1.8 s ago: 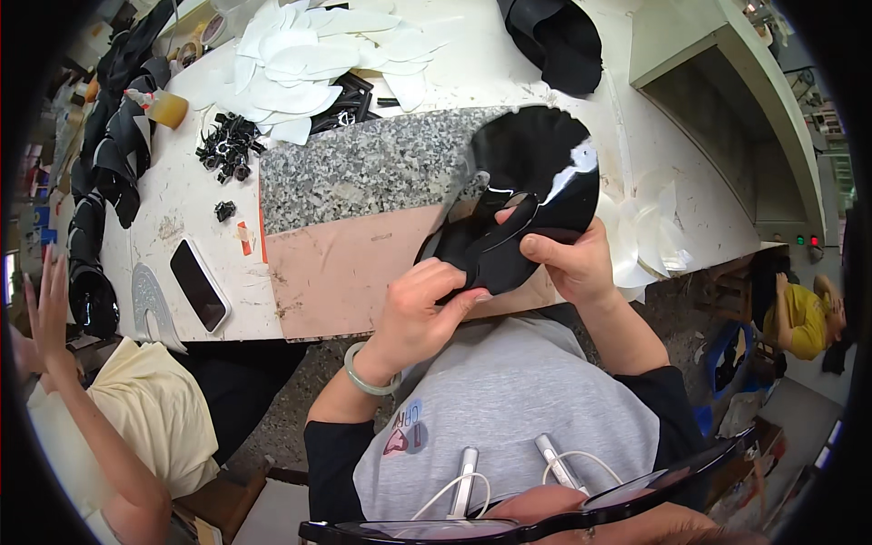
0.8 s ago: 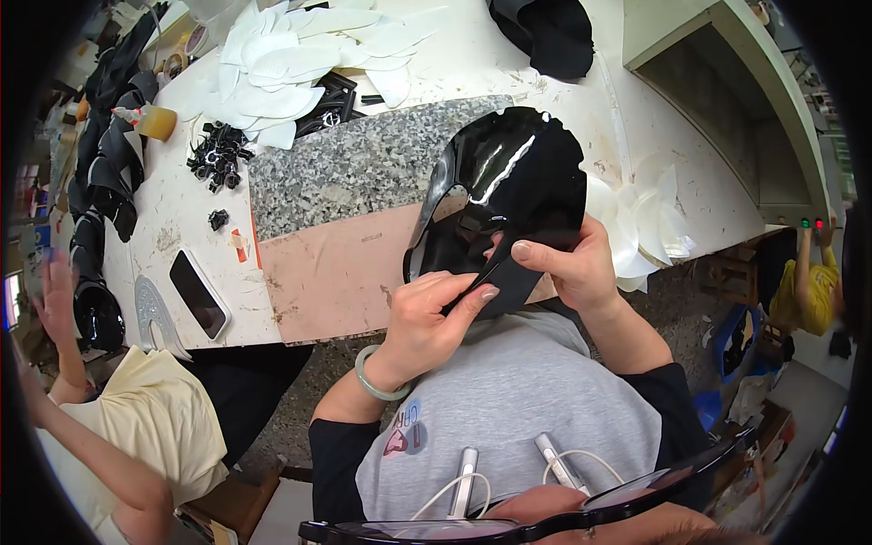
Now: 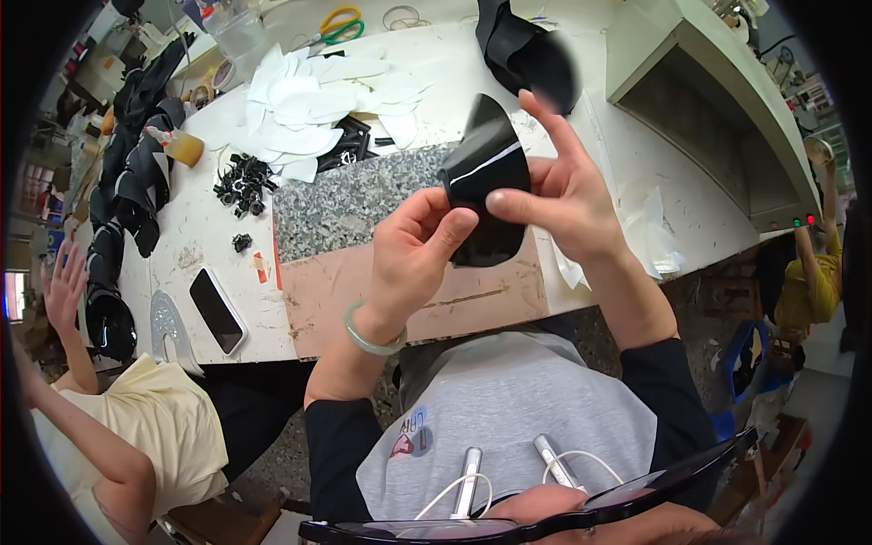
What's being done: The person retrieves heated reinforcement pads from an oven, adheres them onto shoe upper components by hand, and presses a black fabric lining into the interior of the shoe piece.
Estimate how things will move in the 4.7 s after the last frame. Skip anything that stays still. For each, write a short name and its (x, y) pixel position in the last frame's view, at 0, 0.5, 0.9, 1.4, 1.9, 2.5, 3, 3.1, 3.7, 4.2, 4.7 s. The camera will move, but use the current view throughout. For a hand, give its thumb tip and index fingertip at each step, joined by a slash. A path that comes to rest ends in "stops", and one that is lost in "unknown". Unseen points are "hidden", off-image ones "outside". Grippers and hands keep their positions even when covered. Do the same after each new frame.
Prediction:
glossy black shoe upper with fabric lining: (486, 184) (478, 146) (467, 180) (446, 196) (461, 210) (489, 234) (491, 230) (493, 234) (494, 230) (495, 230) (499, 212)
left hand: (472, 214)/(470, 207) (469, 189)/(465, 181) (448, 202)/(445, 198) (479, 278)/(478, 255) (450, 232)/(480, 234) (485, 192)/(500, 166) (490, 226)/(515, 221) (488, 231)/(514, 226) (497, 245)/(505, 240) (507, 261)/(520, 260) (475, 230)/(500, 228)
right hand: (498, 199)/(518, 109) (504, 154)/(497, 64) (496, 200)/(485, 104) (515, 273)/(506, 247) (523, 284)/(529, 268) (553, 289)/(557, 277) (566, 290)/(565, 278) (567, 293)/(566, 281) (572, 298)/(569, 285) (567, 300)/(571, 279) (567, 254)/(574, 246)

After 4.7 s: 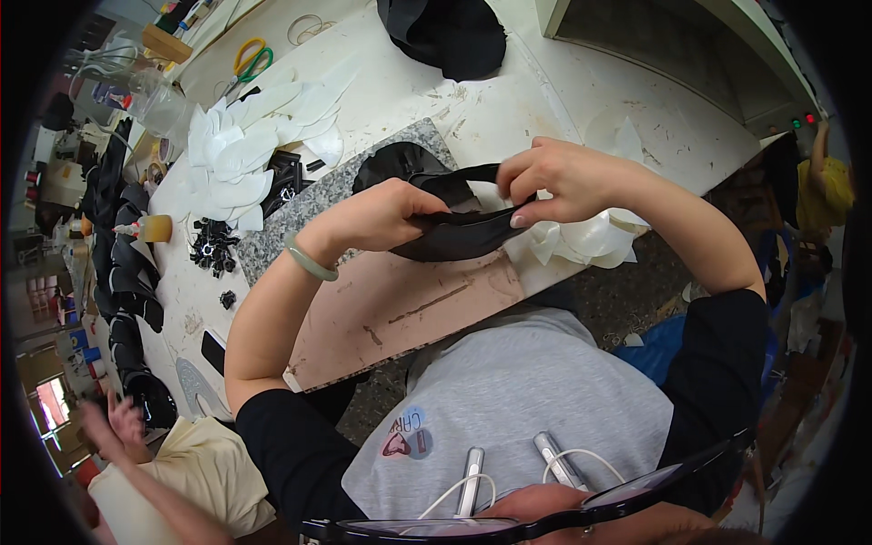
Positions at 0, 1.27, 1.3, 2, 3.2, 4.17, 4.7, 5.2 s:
glossy black shoe upper with fabric lining: (439, 204) (437, 223) (436, 223) (422, 210) (368, 218) (367, 220) (363, 221) (403, 258)
left hand: (420, 231)/(447, 219) (395, 235)/(429, 232) (396, 232)/(428, 229) (443, 234)/(444, 220) (416, 299)/(423, 270) (417, 298)/(421, 272) (407, 292)/(419, 274) (436, 282)/(429, 232)
right hand: (525, 229)/(533, 217) (480, 219)/(489, 215) (480, 219)/(488, 215) (468, 238)/(478, 226) (452, 251)/(444, 234) (450, 256)/(450, 244) (426, 239)/(434, 220) (470, 270)/(472, 248)

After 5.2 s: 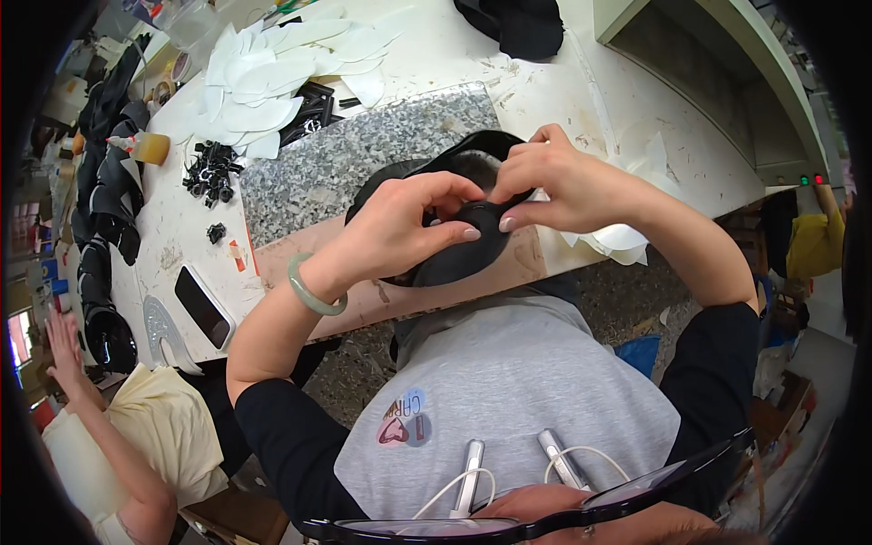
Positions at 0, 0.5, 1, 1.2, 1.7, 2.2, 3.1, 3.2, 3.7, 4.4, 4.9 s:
glossy black shoe upper with fabric lining: (439, 211) (439, 197) (424, 133) (452, 156) (446, 163) (446, 162) (444, 190) (441, 192) (449, 185) (450, 219) (448, 210)
left hand: (470, 243)/(471, 190) (449, 329)/(445, 310) (424, 237)/(437, 219) (452, 253)/(469, 233) (462, 241)/(450, 216) (466, 201)/(452, 200) (468, 179)/(470, 159) (442, 146)/(436, 137) (461, 195)/(471, 179) (405, 313)/(414, 279) (365, 267)/(345, 215)
right hand: (507, 237)/(512, 215) (504, 210)/(503, 199) (490, 161)/(486, 136) (539, 162)/(537, 137) (529, 159)/(526, 123) (509, 236)/(499, 224) (491, 260)/(493, 225) (491, 258)/(492, 225) (493, 218)/(497, 195) (472, 234)/(488, 199) (459, 249)/(456, 226)

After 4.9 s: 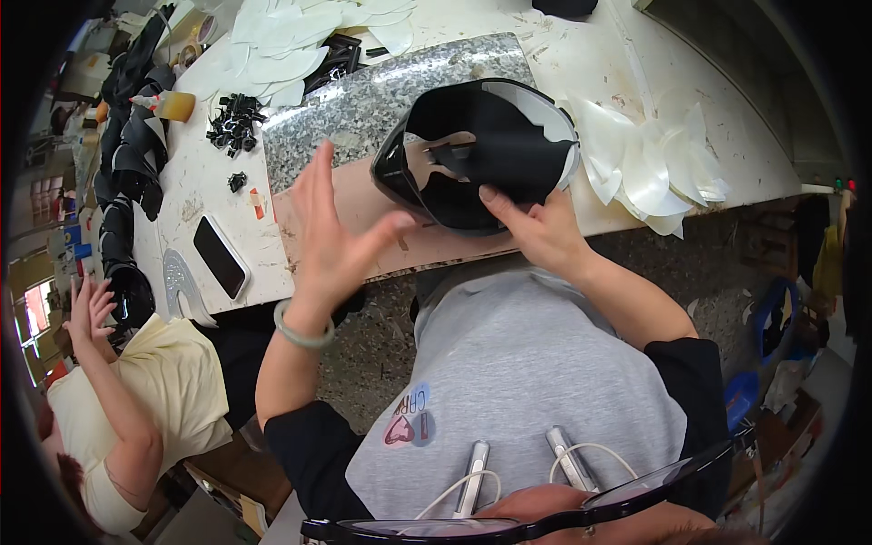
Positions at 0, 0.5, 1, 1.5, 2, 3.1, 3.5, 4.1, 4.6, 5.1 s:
glossy black shoe upper with fabric lining: (474, 155) (408, 88) (429, 92) (425, 91) (421, 86) (425, 126) (452, 111) (447, 111) (454, 110) (457, 79)
left hand: (384, 211)/(364, 154) (420, 224)/(411, 201) (422, 215)/(430, 172) (412, 204)/(418, 175) (396, 200)/(412, 186) (414, 234)/(412, 178) (445, 192)/(450, 140) (462, 192)/(464, 146) (470, 190)/(470, 123) (441, 80)/(459, 62)
right hand: (485, 195)/(483, 173) (453, 101)/(453, 80) (438, 119)/(453, 107) (436, 141)/(448, 110) (445, 128)/(453, 128) (439, 228)/(440, 186) (487, 201)/(519, 162) (484, 195)/(476, 163) (513, 190)/(499, 155) (500, 102)/(470, 75)

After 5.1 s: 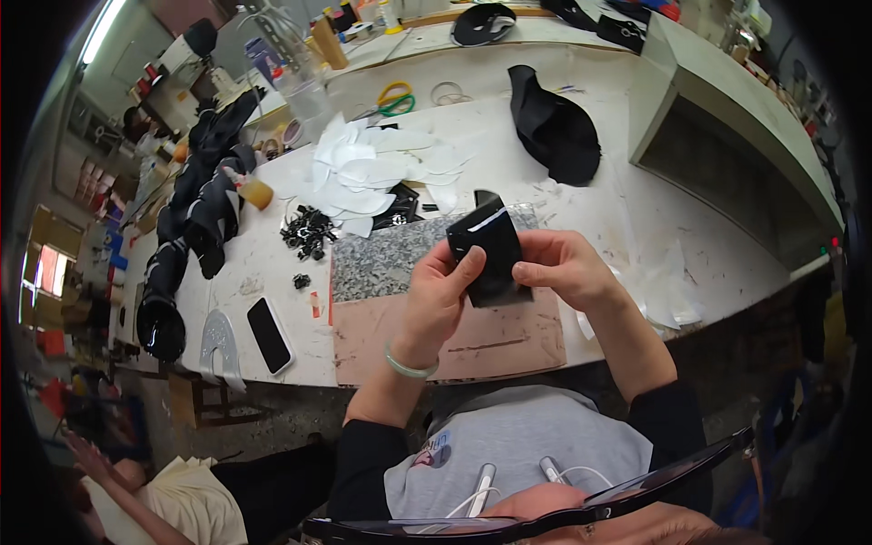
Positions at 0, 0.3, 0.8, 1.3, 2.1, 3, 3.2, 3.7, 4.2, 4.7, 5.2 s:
glossy black shoe upper with fabric lining: (488, 251) (503, 235) (498, 220) (494, 265) (453, 256) (512, 279) (514, 276) (519, 269) (512, 271) (497, 253) (504, 283)
left hand: (477, 251)/(490, 236) (484, 247)/(491, 230) (504, 258)/(502, 242) (506, 344)/(505, 328) (431, 251)/(435, 235) (443, 282)/(436, 251) (448, 286)/(434, 248) (465, 316)/(441, 252) (445, 316)/(432, 256) (451, 314)/(419, 254) (440, 312)/(454, 289)
right hand: (512, 269)/(496, 248) (525, 248)/(511, 229) (541, 233)/(517, 203) (529, 339)/(520, 315) (472, 238)/(459, 233) (506, 320)/(483, 302) (500, 318)/(481, 303) (474, 276)/(486, 272) (478, 302)/(481, 299) (469, 276)/(468, 274) (492, 316)/(480, 300)

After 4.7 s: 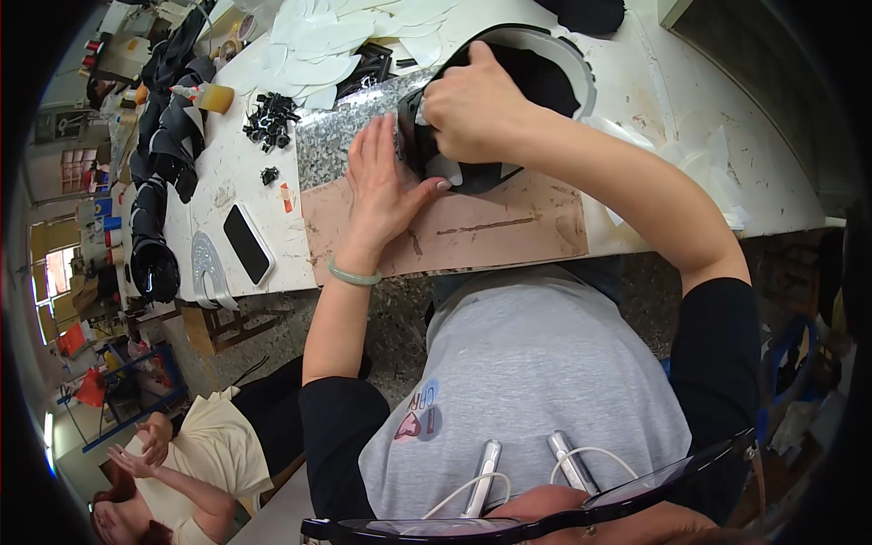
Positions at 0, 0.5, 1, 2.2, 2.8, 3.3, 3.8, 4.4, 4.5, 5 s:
glossy black shoe upper with fabric lining: (493, 109) (505, 146) (499, 123) (449, 91) (477, 154) (494, 149) (481, 160) (515, 163) stops
left hand: (441, 187)/(393, 118) (426, 185)/(441, 157) (444, 182)/(427, 157) (435, 171)/(401, 143) (431, 201)/(416, 168) (438, 217)/(422, 187) (435, 219)/(428, 190) (452, 233)/(452, 190) (460, 232)/(458, 191) (501, 218)/(485, 158)
right hand: (457, 138)/(457, 136) (491, 189)/(476, 169) (473, 160)/(473, 157) (394, 119)/(394, 108) (488, 214)/(472, 185) (477, 225)/(464, 200) (480, 228)/(473, 205) (507, 213)/(489, 192) (509, 209)/(492, 189) (533, 167)/(511, 154)

